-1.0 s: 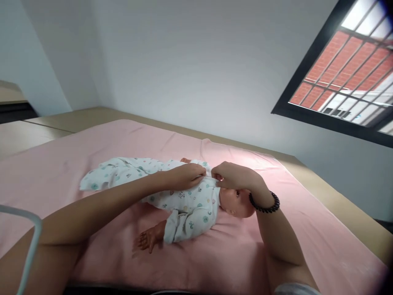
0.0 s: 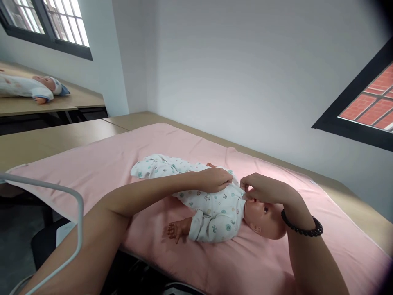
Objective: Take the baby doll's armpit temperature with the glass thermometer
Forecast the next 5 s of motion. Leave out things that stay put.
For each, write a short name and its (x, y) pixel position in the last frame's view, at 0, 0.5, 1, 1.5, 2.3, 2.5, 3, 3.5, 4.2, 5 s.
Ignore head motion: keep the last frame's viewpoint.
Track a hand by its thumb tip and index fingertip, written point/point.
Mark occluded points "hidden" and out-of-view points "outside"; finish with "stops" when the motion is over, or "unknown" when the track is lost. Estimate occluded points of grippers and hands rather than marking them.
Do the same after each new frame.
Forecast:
left hand: (227, 184)/(223, 188) (227, 185)/(225, 189) (226, 186)/(225, 190) (226, 186)/(224, 189) (224, 184)/(222, 187) (223, 186)/(221, 189) (223, 186)/(219, 189) (219, 186)/(219, 188) (221, 188)/(220, 188) (220, 189)/(217, 191)
right hand: (253, 197)/(253, 196) (256, 197)/(252, 196) (251, 196)/(245, 198) (246, 199)/(248, 197) (245, 195)/(243, 194) (248, 193)/(243, 194) (245, 196)/(242, 193) (237, 190)/(233, 187) (233, 189)/(236, 196) (234, 188)/(240, 195)

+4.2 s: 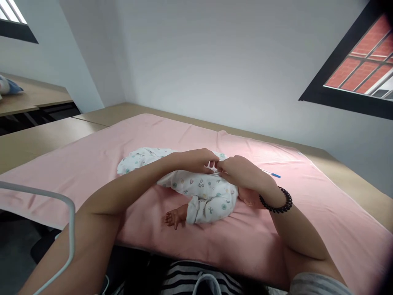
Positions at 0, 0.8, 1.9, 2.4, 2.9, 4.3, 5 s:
left hand: (213, 172)/(212, 172) (212, 173)/(209, 176) (208, 170)/(208, 171) (209, 173)/(214, 173) (213, 176)/(212, 173) (197, 170)/(195, 172) (195, 171)/(194, 169)
right hand: (225, 171)/(228, 177) (226, 170)/(231, 176) (223, 168)/(231, 174) (222, 171)/(231, 176) (220, 175)/(229, 180) (199, 192)/(202, 180) (200, 193)/(202, 174)

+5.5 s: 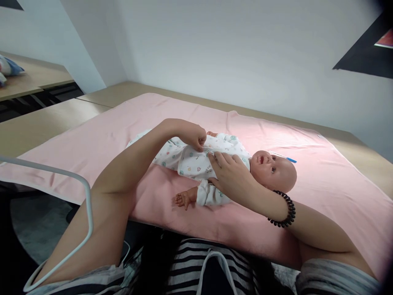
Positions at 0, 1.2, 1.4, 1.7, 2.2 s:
left hand: (201, 152)/(195, 148) (198, 141)/(200, 135) (201, 141)/(202, 136) (207, 142)/(203, 137) (202, 138)/(197, 137)
right hand: (211, 175)/(209, 153) (250, 163)/(250, 167) (250, 165)/(243, 166) (249, 167)/(240, 164) (253, 169)/(240, 161)

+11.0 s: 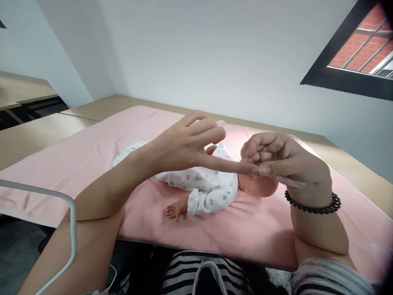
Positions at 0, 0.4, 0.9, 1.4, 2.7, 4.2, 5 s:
left hand: (214, 149)/(243, 160) (219, 156)/(248, 166) (210, 144)/(253, 162) (215, 149)/(259, 155) (213, 152)/(265, 155) (208, 139)/(251, 151) (205, 140)/(248, 153)
right hand: (255, 173)/(250, 158) (260, 173)/(254, 159) (266, 157)/(264, 149) (271, 146)/(268, 151) (260, 156)/(268, 152) (300, 133)/(302, 139) (317, 126)/(303, 137)

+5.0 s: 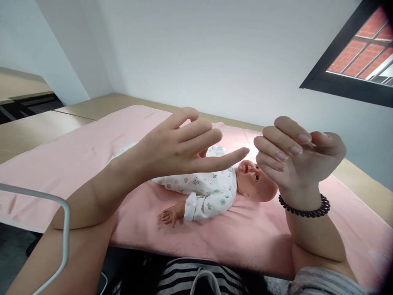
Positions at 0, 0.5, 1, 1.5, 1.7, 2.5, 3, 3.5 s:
left hand: (204, 144)/(249, 160) (208, 145)/(244, 156) (212, 149)/(253, 158) (210, 150)/(255, 160) (211, 150)/(257, 160) (213, 149)/(253, 164) (207, 152)/(213, 161) (225, 169)/(223, 161)
right hand: (324, 134)/(307, 144) (284, 157)/(294, 133) (278, 154)/(290, 127) (286, 168)/(308, 135) (287, 163)/(309, 129) (255, 167)/(284, 133) (258, 166)/(286, 134) (239, 174)/(261, 143)

